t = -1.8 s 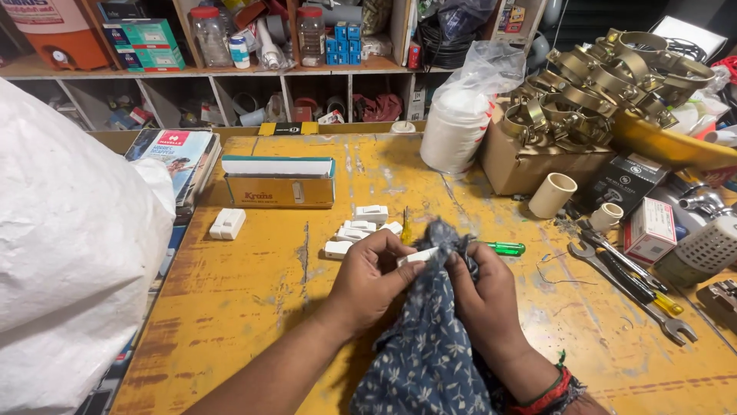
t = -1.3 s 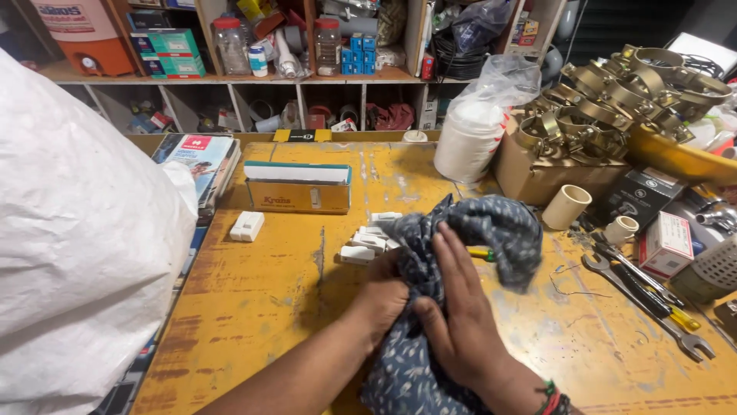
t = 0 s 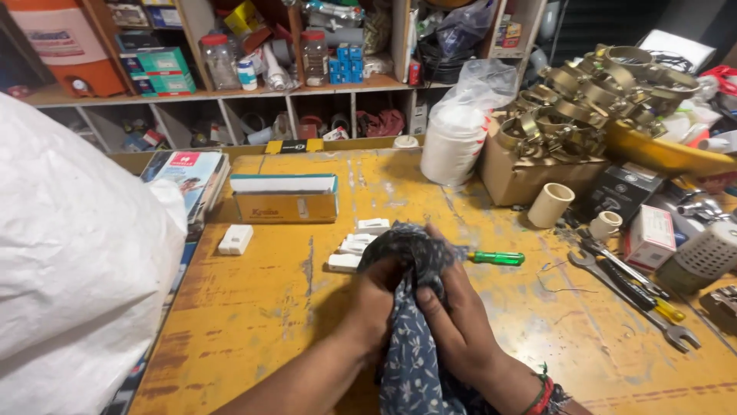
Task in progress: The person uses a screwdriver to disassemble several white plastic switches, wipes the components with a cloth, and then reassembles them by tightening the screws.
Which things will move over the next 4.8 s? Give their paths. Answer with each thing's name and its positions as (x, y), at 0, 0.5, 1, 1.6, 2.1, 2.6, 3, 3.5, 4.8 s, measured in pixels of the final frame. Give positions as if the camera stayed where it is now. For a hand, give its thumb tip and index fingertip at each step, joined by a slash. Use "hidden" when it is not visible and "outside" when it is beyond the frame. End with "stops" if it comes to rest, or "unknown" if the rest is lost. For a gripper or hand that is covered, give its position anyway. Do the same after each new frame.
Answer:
blue floral cloth: (415, 323) (530, 265) (485, 266) (494, 271) (495, 268) (494, 276) (493, 276) (501, 281) (501, 281)
white plastic switch: (347, 225) (290, 212) (255, 248) (262, 236) (328, 206) (257, 238) stops
pair of white plastic switches: (235, 239) hidden hidden (250, 232) (316, 215) (243, 238) stops
white plastic switch: (343, 263) (343, 263) (343, 263) (343, 263) (343, 263) (343, 263) (343, 263) (353, 265) (380, 263)
yellow-handled screwdriver: (410, 253) (410, 253) (410, 253) (410, 253) (410, 253) (410, 253) (410, 253) (410, 253) (435, 237)
left hand: (424, 283)/(426, 261) (295, 219)/(281, 186) (257, 247)/(249, 233) (269, 246)/(225, 211) (334, 226)/(298, 205) (264, 241)/(222, 222) (268, 240)/(221, 221) (358, 281)/(345, 261) (374, 253)/(391, 246)
right hand: (425, 292)/(426, 245) (584, 192)/(581, 173) (509, 187)/(500, 175) (507, 199)/(496, 185) (505, 202)/(494, 186) (501, 205)/(491, 191) (499, 204)/(490, 191) (472, 232)/(481, 214) (440, 249)/(453, 242)

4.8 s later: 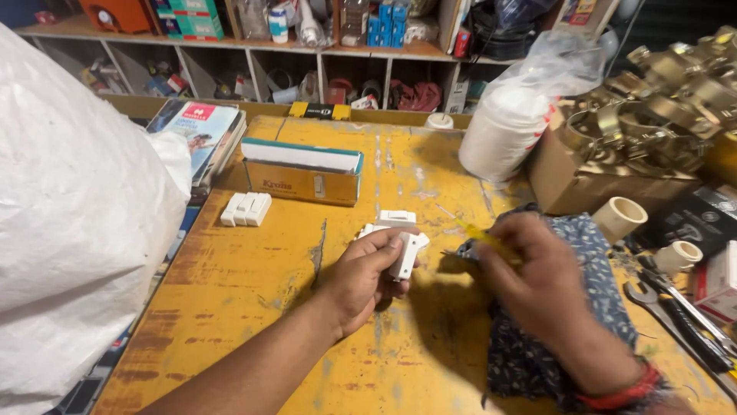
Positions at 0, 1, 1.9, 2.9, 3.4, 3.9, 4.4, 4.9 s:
yellow-handled screwdriver: (484, 237) (482, 251) (494, 253) (490, 256) (487, 260) (484, 258) (488, 258) (477, 253)
left hand: (396, 239)/(417, 233) (397, 238)/(416, 234) (399, 236)/(426, 238) (400, 239)/(428, 243) (403, 239)/(429, 243) (403, 241)/(425, 246) (407, 243)/(424, 253) (402, 240)/(421, 253)
right hand: (480, 247)/(496, 240) (489, 250)/(491, 239) (502, 255)/(499, 242) (499, 255)/(500, 248) (494, 262)/(494, 253) (486, 263)/(490, 253) (489, 249)/(496, 227) (485, 250)/(489, 232)

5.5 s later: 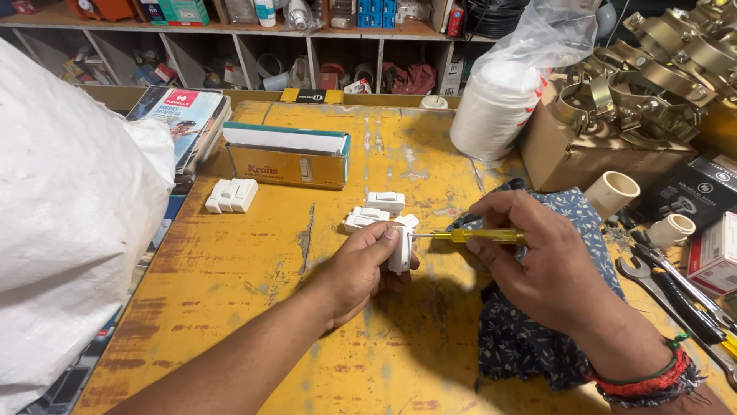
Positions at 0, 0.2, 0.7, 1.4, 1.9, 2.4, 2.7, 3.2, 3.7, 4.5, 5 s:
white plastic switch: (400, 248) (400, 248) (401, 248) (396, 241) (395, 240) (395, 239) (393, 238) (392, 238) (388, 235) stops
yellow-handled screwdriver: (470, 236) (471, 236) (470, 235) (479, 237) (462, 252) (460, 256) (454, 257) (459, 255) (452, 248) (468, 242) (461, 242)
left hand: (393, 228)/(412, 240) (393, 228)/(412, 237) (394, 227)/(413, 239) (386, 224)/(407, 234) (382, 222)/(407, 229) (382, 222)/(405, 226) (382, 221)/(402, 227) (382, 220)/(400, 226) (377, 220)/(392, 220) (379, 225)/(395, 223) (382, 230)/(394, 223)
right hand: (474, 243)/(479, 215) (479, 232)/(481, 217) (474, 235)/(480, 216) (485, 239)/(486, 230) (463, 255)/(469, 247) (458, 260)/(464, 253) (464, 276)/(460, 267) (458, 255)/(460, 231) (455, 241)/(457, 227) (470, 247)/(471, 222) (470, 230)/(469, 220)

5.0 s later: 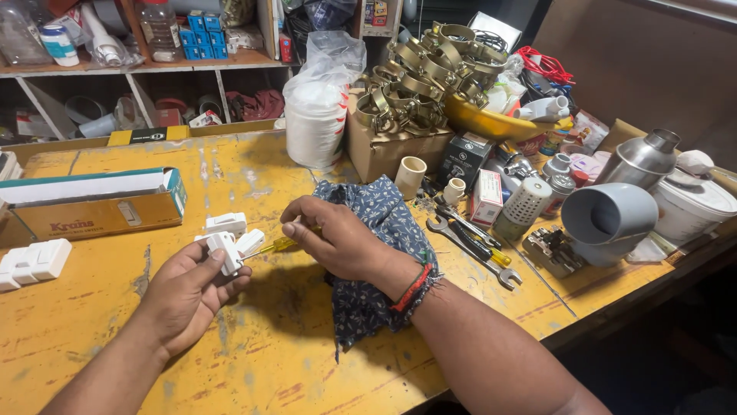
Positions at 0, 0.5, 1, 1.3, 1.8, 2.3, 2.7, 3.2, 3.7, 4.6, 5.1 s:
white plastic switch: (225, 252) (221, 255) (225, 256) (226, 255) (225, 260) (224, 278) (240, 271) (215, 263) (212, 268) (203, 286) (210, 294)
white switch back cover: hidden hidden hidden hidden hidden hidden (252, 283) (252, 283) (252, 283) (259, 293) (264, 268)
yellow-handled screwdriver: (283, 242) (287, 247) (289, 247) (290, 245) (299, 237) (292, 243) (299, 240) (298, 243) (288, 262) hidden hidden
left hand: (218, 251)/(233, 243) (215, 253)/(230, 246) (219, 254)/(232, 245) (219, 254)/(233, 246) (221, 258)/(232, 251) (233, 284)/(223, 267) (244, 278)/(237, 273) (212, 258)/(225, 260) (204, 260)/(214, 260) (197, 282)/(199, 277) (196, 276)/(191, 277)
right hand: (286, 230)/(287, 222) (286, 245)/(284, 223) (290, 231)/(290, 226) (288, 232)/(289, 225) (298, 229)/(300, 222) (290, 233)/(294, 229) (305, 230)/(309, 227) (306, 237)/(311, 231) (314, 279)/(323, 266) (278, 293)/(258, 281) (284, 273)/(275, 256)

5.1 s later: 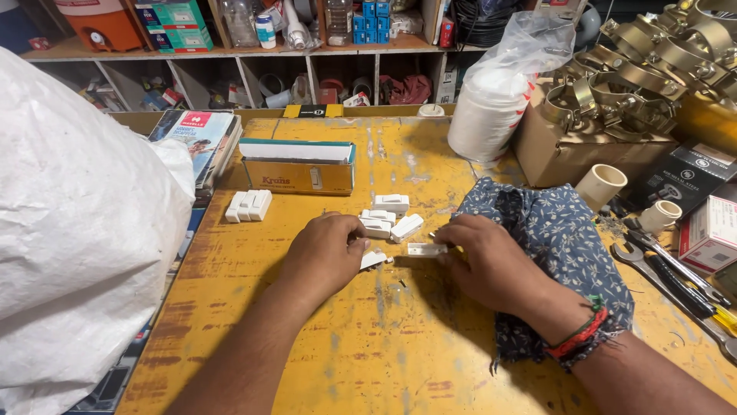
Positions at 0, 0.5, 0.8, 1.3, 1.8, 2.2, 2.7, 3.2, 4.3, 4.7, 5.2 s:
white plastic switch: (372, 261) (368, 242) (368, 219) (364, 221) (368, 252) (374, 260) (375, 245) (389, 238) stops
yellow-handled screwdriver: hidden hidden (461, 262) (461, 262) (461, 262) (459, 256) (456, 250) (451, 224) (450, 236) (452, 237) (450, 230)
left hand: (364, 242)/(358, 241) (369, 254)/(373, 242) (360, 216)/(367, 200) (359, 213)/(363, 200) (370, 245)/(372, 235) (373, 255)/(374, 245) (376, 236)/(374, 230) (388, 230)/(396, 222) (388, 224)/(399, 215) stops
right hand: (444, 258)/(438, 239) (444, 257)/(435, 248) (480, 217)/(481, 210) (378, 328)/(366, 318) (460, 237)/(452, 231) (433, 282)/(419, 269) (461, 249)/(454, 239) (457, 234)/(455, 233) (446, 251)/(442, 236) stops

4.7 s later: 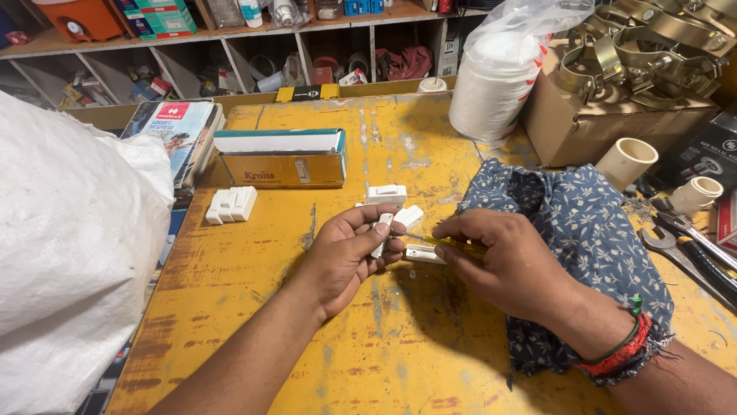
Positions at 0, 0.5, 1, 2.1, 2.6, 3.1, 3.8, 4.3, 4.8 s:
white plastic switch: (381, 234) (381, 232) (381, 232) (382, 234) (393, 234) (413, 247) (414, 248) (398, 238) (409, 247)
yellow-handled screwdriver: (449, 243) (446, 237) (445, 247) (447, 253) (465, 237) (460, 237) (458, 237) (456, 252) (473, 226)
left hand: (385, 225)/(396, 212) (382, 222)/(394, 212) (379, 221)/(393, 210) (386, 223)/(393, 212) (392, 224)/(400, 208) (411, 242)/(418, 220) (414, 241)/(418, 221) (398, 230)/(400, 213) (409, 240)/(414, 220)
right hand: (445, 251)/(441, 236) (449, 251)/(441, 237) (441, 258)/(436, 241) (443, 262)/(433, 243) (440, 244)/(452, 237) (430, 253)/(429, 252) (431, 252)/(427, 258) (444, 265)/(446, 254) (450, 243)/(447, 240)

